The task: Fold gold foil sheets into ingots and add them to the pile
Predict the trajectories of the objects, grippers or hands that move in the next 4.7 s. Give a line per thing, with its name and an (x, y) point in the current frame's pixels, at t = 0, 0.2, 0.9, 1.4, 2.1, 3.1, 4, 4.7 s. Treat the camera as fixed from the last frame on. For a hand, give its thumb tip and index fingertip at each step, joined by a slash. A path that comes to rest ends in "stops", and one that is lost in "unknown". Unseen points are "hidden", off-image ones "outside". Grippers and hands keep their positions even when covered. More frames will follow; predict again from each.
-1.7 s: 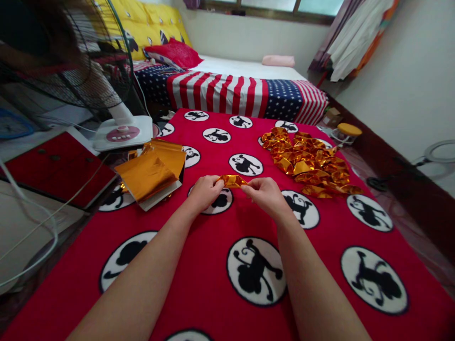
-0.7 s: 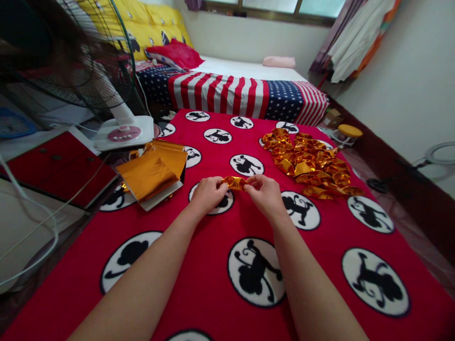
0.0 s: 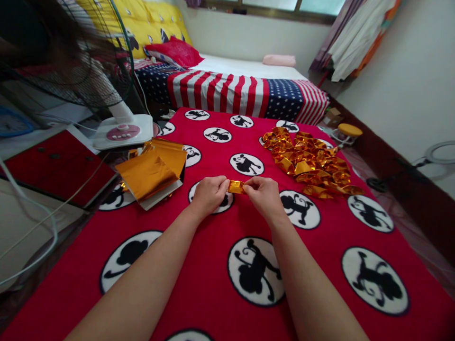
right hand: (246, 186)/(242, 188) (245, 186)/(241, 187) (245, 185)/(241, 186) (245, 184)/(242, 187) (246, 186)/(246, 196) stops

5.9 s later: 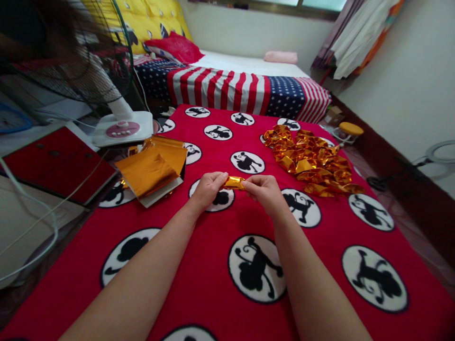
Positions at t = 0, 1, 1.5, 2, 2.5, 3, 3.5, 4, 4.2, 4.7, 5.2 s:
left hand: (229, 173)/(226, 186) (229, 172)/(225, 186) (228, 175)/(225, 183) (225, 173)/(224, 180) (227, 176)/(225, 183) (229, 177)/(227, 183) (228, 176)/(227, 183) (228, 175)/(228, 174) stops
right hand: (242, 182)/(246, 193) (242, 180)/(246, 189) (246, 178)/(245, 187) (245, 176)/(244, 184) (247, 178)/(244, 179) (248, 176)/(245, 179) (249, 175)/(246, 178) (246, 177)/(243, 179) stops

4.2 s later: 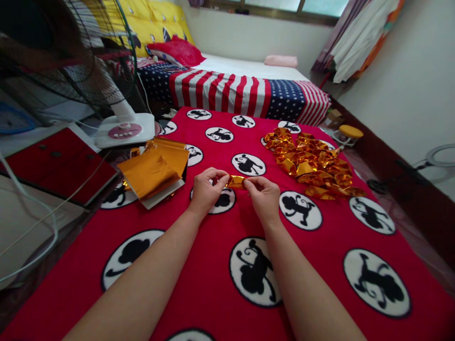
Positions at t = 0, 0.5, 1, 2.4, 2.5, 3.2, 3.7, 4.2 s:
folded gold foil ingot: (237, 181) (235, 181) (237, 181) (237, 174) (237, 174) (240, 170) (236, 170) (235, 171)
right hand: (247, 180)/(244, 182) (246, 181)/(243, 182) (247, 180)/(244, 181) (251, 180)/(251, 175) (251, 179)/(251, 176) (250, 181)/(253, 174) (246, 183)/(246, 178) (245, 185)/(242, 178)

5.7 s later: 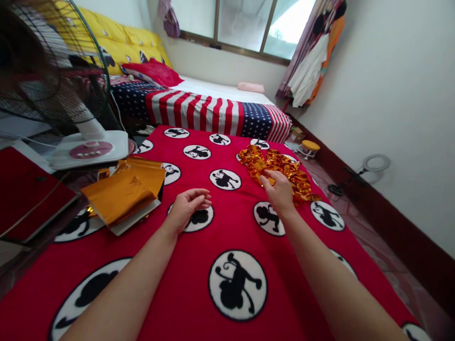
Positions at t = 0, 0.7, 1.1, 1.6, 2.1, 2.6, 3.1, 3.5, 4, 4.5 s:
gold foil sheet with white back: (119, 196) (119, 196) (119, 196) (119, 196) (119, 196) (119, 196) (119, 196) (119, 196) (118, 189) (122, 186)
left hand: (209, 196)/(209, 193) (209, 195)/(209, 193) (209, 195)/(209, 193) (209, 196)/(209, 193) (209, 196)/(209, 193) (209, 196)/(209, 193) (208, 196)/(209, 193) (206, 196)/(208, 192) (163, 208)/(148, 168) (125, 197)/(128, 194)
right hand: (261, 176)/(261, 173) (240, 173)/(244, 169) (241, 169)/(246, 165) (267, 199)/(265, 191) (331, 212)/(330, 210) (321, 207)/(321, 203) (293, 189)/(288, 185) (213, 208)/(211, 202) (215, 209)/(210, 206) (214, 209)/(209, 208)

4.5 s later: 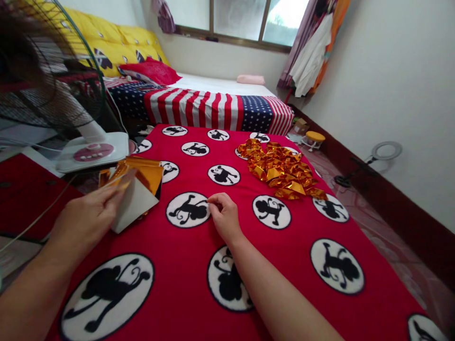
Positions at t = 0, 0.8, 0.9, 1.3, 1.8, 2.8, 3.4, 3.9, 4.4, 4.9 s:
gold foil sheet with white back: (119, 185) (181, 209) (181, 209) (179, 218) (189, 214) (208, 219) (209, 219) (202, 213) stops
left hand: (123, 196)/(127, 193) (220, 255)/(235, 247) (215, 275)/(233, 270) (180, 200)/(184, 197) (175, 201)/(183, 198) (193, 235)/(207, 227) (201, 221)/(198, 212) (199, 210)/(197, 201) (197, 208)/(198, 207) (197, 208)/(198, 209)
right hand: (211, 204)/(207, 204) (225, 195)/(227, 184) (224, 197)/(227, 183) (214, 216)/(197, 200) (207, 220)/(191, 221) (220, 221)/(216, 224) (227, 217)/(230, 207) (215, 207)/(219, 206) (215, 204)/(219, 211) (216, 205)/(217, 212)

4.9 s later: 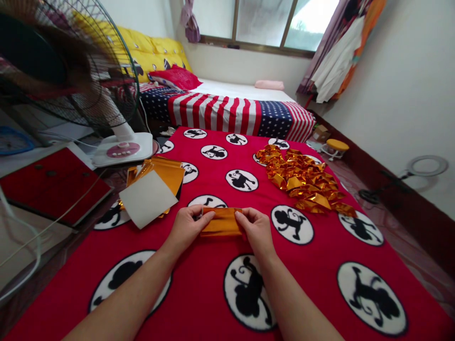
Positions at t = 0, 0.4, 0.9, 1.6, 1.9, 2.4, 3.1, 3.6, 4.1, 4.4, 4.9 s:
gold foil sheet with white back: (222, 222) (221, 222) (222, 222) (223, 223) (223, 223) (221, 225) (219, 225) (221, 226) (221, 226) (222, 226) (231, 214)
left hand: (216, 213)/(216, 213) (215, 213)/(216, 212) (215, 212)/(216, 211) (213, 212)/(216, 212) (211, 212)/(214, 213) (211, 215)/(213, 206) (215, 229)/(217, 223) (209, 234)/(216, 223) (214, 235)/(215, 223) (214, 235)/(216, 224) (222, 223)/(224, 212)
right hand: (236, 212)/(236, 219) (235, 213)/(237, 220) (235, 212)/(240, 222) (237, 212)/(237, 222) (236, 213)/(235, 221) (236, 217)/(236, 216) (222, 227)/(230, 222) (236, 234)/(232, 223) (237, 235)/(233, 223) (238, 219)/(239, 212) (239, 205)/(240, 209)

